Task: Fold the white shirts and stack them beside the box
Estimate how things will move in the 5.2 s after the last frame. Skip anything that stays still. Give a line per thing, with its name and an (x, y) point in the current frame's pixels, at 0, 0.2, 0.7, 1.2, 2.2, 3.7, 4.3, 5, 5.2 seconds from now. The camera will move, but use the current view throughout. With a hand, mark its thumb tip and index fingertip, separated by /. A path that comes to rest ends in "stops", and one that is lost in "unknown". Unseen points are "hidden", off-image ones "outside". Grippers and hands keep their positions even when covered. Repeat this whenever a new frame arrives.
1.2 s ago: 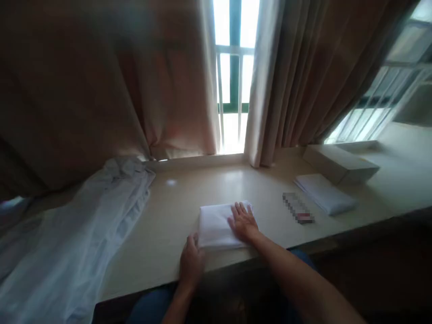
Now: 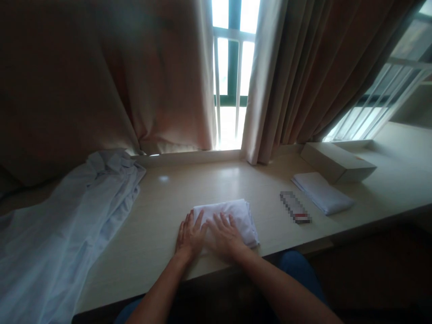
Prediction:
folded white shirt: (223, 225) (219, 226) (224, 224) (222, 223) (225, 238) (224, 249) (225, 254) (223, 257) (234, 292)
left hand: (205, 225)/(202, 211) (206, 224)/(200, 211) (218, 217)/(214, 204) (219, 218)/(217, 205) (214, 234)/(208, 218) (188, 280)/(207, 253) (183, 282)/(208, 257) (220, 266)/(225, 255) (227, 279)/(233, 251)
right hand: (208, 241)/(210, 221) (224, 235)/(227, 216) (229, 227)/(234, 211) (221, 215)/(224, 204) (236, 236)/(236, 219) (267, 248)/(259, 263) (258, 255)/(249, 257) (266, 224)/(250, 226) (283, 228)/(274, 226)

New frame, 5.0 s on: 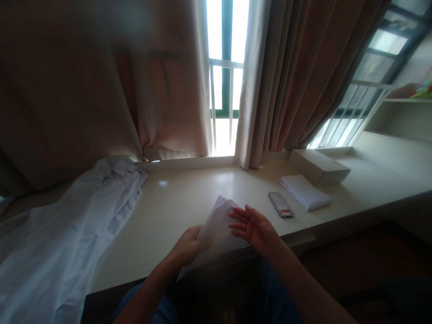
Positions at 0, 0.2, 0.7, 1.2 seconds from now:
folded white shirt: (215, 238) (221, 259) (223, 191) (224, 251)
left hand: (212, 243)/(216, 237) (216, 249)/(223, 233) (209, 213)/(215, 199) (204, 256)/(218, 243)
right hand: (246, 208)/(235, 211) (260, 211)/(254, 211) (261, 233)/(253, 237) (245, 254)/(239, 249)

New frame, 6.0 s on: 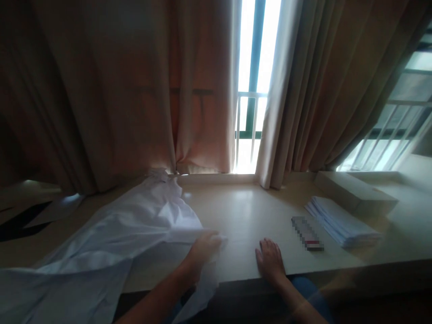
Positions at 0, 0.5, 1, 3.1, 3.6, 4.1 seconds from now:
white collared shirt with pocket: (138, 232) (152, 251) (168, 273) (249, 245) (255, 267) (232, 238)

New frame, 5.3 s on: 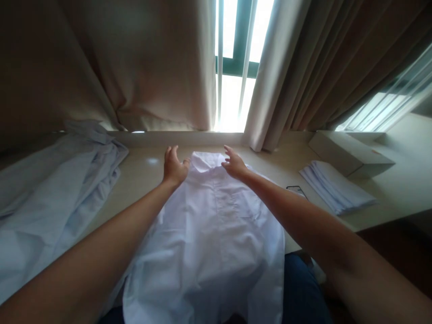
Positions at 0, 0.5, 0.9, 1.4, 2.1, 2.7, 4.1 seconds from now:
white collared shirt with pocket: (211, 238) (214, 245) (215, 236) (215, 244) (214, 249) (210, 240) (216, 233)
left hand: (188, 159)/(181, 148) (170, 249)/(170, 227) (160, 238)/(158, 217) (169, 253)/(161, 234) (129, 314)/(135, 299) (116, 310)/(120, 313) (199, 246)/(192, 224)
right hand: (223, 163)/(224, 146) (277, 244)/(280, 236) (294, 227)/(288, 224) (286, 277)/(292, 256) (303, 297)/(288, 290) (271, 264)/(269, 239) (235, 237)/(238, 215)

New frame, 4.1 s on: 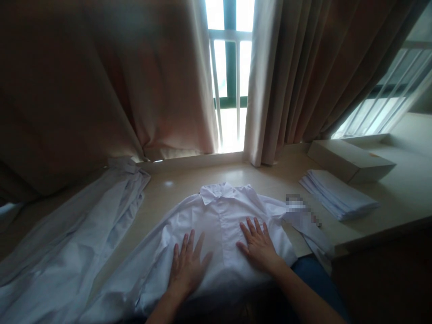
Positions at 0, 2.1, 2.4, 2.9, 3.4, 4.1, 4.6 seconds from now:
right hand: (239, 245)/(241, 225) (237, 205)/(237, 207) (241, 195)/(242, 192) (245, 194)/(246, 194) (237, 196)/(237, 197) (225, 190)/(229, 190) (229, 186)/(230, 189)

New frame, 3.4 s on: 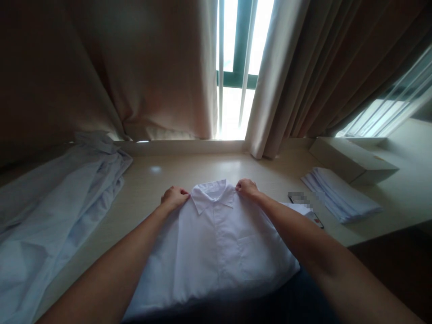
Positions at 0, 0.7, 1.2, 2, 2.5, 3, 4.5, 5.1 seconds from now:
white collared shirt with pocket: (217, 245) (216, 247) (217, 247) (215, 249) (216, 249) (214, 254) (218, 254) (222, 246)
left hand: (191, 197)/(190, 197) (196, 194)/(196, 192) (193, 184)/(193, 186) (190, 188)/(188, 192) (189, 191)/(188, 190) (196, 184)/(195, 187) (221, 202)/(217, 196) (213, 195)/(217, 185)
right hand: (236, 189)/(235, 190) (223, 182)/(227, 182) (230, 178)/(230, 181) (234, 181)/(231, 180) (237, 182)/(235, 182) (209, 195)/(214, 188) (230, 181)/(229, 182) (232, 169)/(232, 169)

